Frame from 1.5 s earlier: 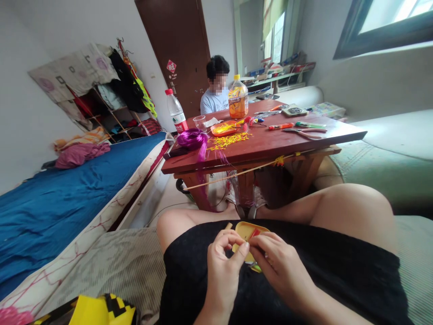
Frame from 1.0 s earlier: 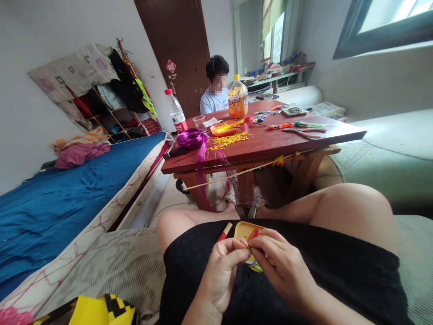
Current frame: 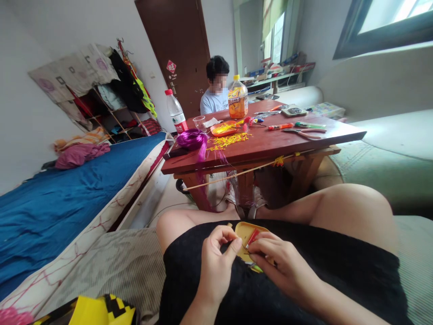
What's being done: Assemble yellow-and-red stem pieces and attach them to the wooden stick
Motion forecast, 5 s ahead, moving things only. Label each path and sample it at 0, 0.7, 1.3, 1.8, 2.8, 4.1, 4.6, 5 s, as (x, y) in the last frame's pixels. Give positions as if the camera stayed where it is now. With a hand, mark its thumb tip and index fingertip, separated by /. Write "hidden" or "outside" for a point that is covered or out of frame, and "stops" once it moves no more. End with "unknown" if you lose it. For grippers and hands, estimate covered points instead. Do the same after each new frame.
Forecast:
thin yellow-and-red wire stem piece: (244, 247) (248, 254) (250, 252) (248, 250) (248, 255) (247, 253) (247, 256) (249, 256)
left hand: (241, 237)/(238, 242) (247, 243)/(249, 257) (245, 249)/(252, 262) (243, 247)/(249, 258) (262, 270)/(268, 283) (247, 249)/(249, 261) (248, 248)/(247, 261) (248, 248)/(251, 261)

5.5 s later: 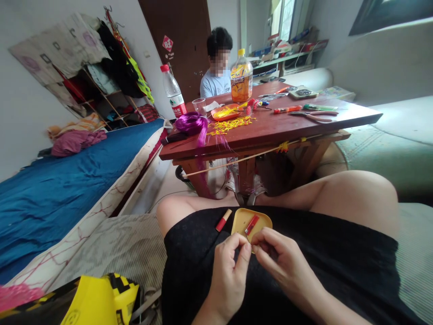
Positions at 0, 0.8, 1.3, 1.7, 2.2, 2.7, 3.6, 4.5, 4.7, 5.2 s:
thin yellow-and-red wire stem piece: (251, 245) (247, 245) (250, 247) (247, 239) (238, 227) (239, 229) (249, 234) (246, 235) (246, 235) (251, 236)
pink-handled scissors: (254, 248) (254, 248) (254, 248) (254, 248) (254, 248) (250, 240) (255, 239) stops
left hand: (250, 242)/(254, 256) (248, 238)/(244, 253) (248, 237)/(249, 255) (249, 235)/(250, 251) (237, 222)/(237, 235) (238, 224)/(238, 238) (251, 234)/(256, 242) (239, 232)/(242, 237) (239, 232)/(241, 237) (250, 240)/(253, 248)
right hand: (254, 245)/(255, 254) (251, 251)/(249, 256) (252, 252)/(251, 256) (248, 248)/(251, 253) (253, 240)/(257, 242) (248, 246)/(248, 240) (252, 235)/(250, 239) (260, 243)/(247, 241) (259, 244)/(248, 243) (254, 238)/(252, 240)

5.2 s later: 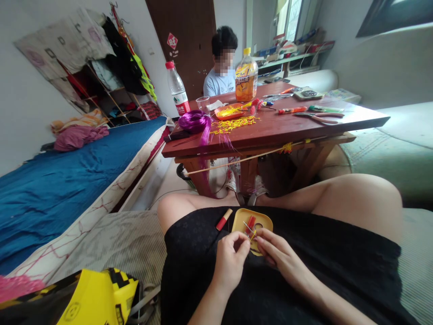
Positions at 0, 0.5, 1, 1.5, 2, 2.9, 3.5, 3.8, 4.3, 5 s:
thin yellow-and-red wire stem piece: (252, 236) (257, 227) (266, 230) (267, 276) (272, 279) (278, 305) (285, 247) (271, 291) (285, 310) (282, 294)
small wooden block with red end: (224, 219) (225, 217) (247, 235) (257, 262) (276, 312) outside (273, 293) (279, 308) outside (287, 317)
left hand: (251, 240)/(254, 248) (228, 214)/(225, 209) (250, 254)/(250, 237) (273, 283)/(267, 264) (283, 317)/(272, 323) outside (294, 303)/(285, 300) (294, 301)/(285, 307) outside outside
right hand: (255, 238)/(252, 240) (257, 226)/(255, 233) (267, 228)/(268, 242) (266, 272)/(265, 282) (264, 252)/(277, 270) (256, 277)/(273, 285) (277, 249)/(284, 265) (269, 286)/(282, 302) (259, 279)/(278, 292) (256, 264)/(269, 274)

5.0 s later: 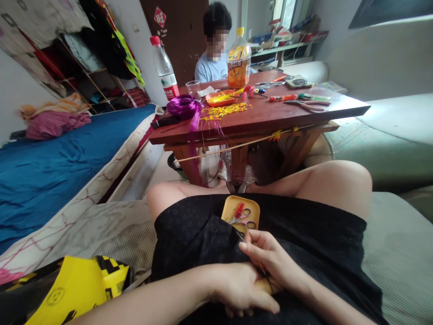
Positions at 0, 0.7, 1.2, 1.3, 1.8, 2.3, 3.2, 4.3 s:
thin yellow-and-red wire stem piece: (262, 268) (261, 265) (300, 199) (305, 195) (278, 199) (255, 210) (216, 207) (235, 216)
small wooden block with red end: (264, 285) (267, 289) (210, 229) (192, 214) (215, 200) stops
pink-handled scissors: (243, 219) (243, 219) (243, 219) (243, 219) (243, 219) (243, 219) (240, 221) (259, 195)
left hand: (279, 316)/(264, 301) (275, 311)/(262, 301) (211, 208)/(217, 213) (188, 196)/(200, 202) (218, 196)/(214, 194) (258, 218)/(256, 224) (214, 201)/(212, 212) (236, 212)/(231, 223)
right hand: (239, 243)/(252, 252) (243, 240)/(256, 252) (298, 184)/(303, 197) (308, 178)/(314, 190) (277, 185)/(281, 195) (255, 195)/(260, 204) (242, 221)/(242, 215) (242, 204)/(250, 203)

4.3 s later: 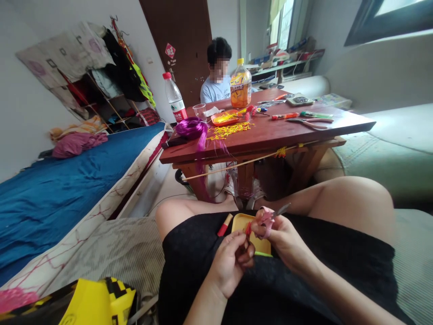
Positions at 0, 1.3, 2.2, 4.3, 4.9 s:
thin yellow-and-red wire stem piece: (246, 238) (242, 233) (241, 234) (229, 226) (178, 211)
pink-handled scissors: (270, 218) (256, 251) (253, 248) (254, 244) (276, 235)
left hand: (247, 234)/(242, 245) (239, 226)/(236, 236) (237, 225)/(240, 231) (228, 217)/(232, 219) (180, 206)/(180, 215)
right hand: (252, 226)/(260, 224) (250, 263)/(255, 264) (245, 259)/(259, 267) (251, 256)/(262, 257) (275, 254)/(283, 253)

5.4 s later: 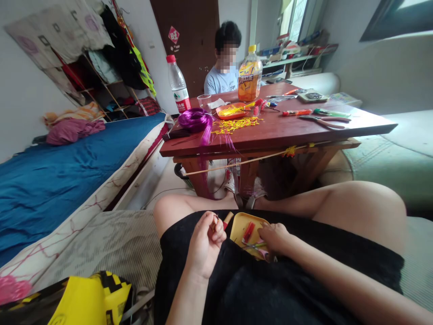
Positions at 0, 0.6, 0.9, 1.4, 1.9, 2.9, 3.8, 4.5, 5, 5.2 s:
thin yellow-and-red wire stem piece: (216, 218) (216, 219) (207, 216) (258, 246) (261, 247) (256, 249) stops
red lighter: (248, 232) (244, 232) (278, 241) (285, 245) (277, 249) (280, 242) (267, 253) stops
left hand: (216, 214)/(215, 224) (215, 215)/(213, 227) (207, 211)/(207, 226) (255, 240)/(254, 258) (260, 246)/(260, 263) (257, 243)/(251, 253) (255, 243)/(252, 256) stops
right hand: (260, 243)/(260, 236) (241, 237)/(240, 233) (271, 256)/(266, 252) (271, 254)/(270, 255) (267, 249)/(267, 264) (265, 243)/(264, 254) (263, 236)/(269, 265) stops

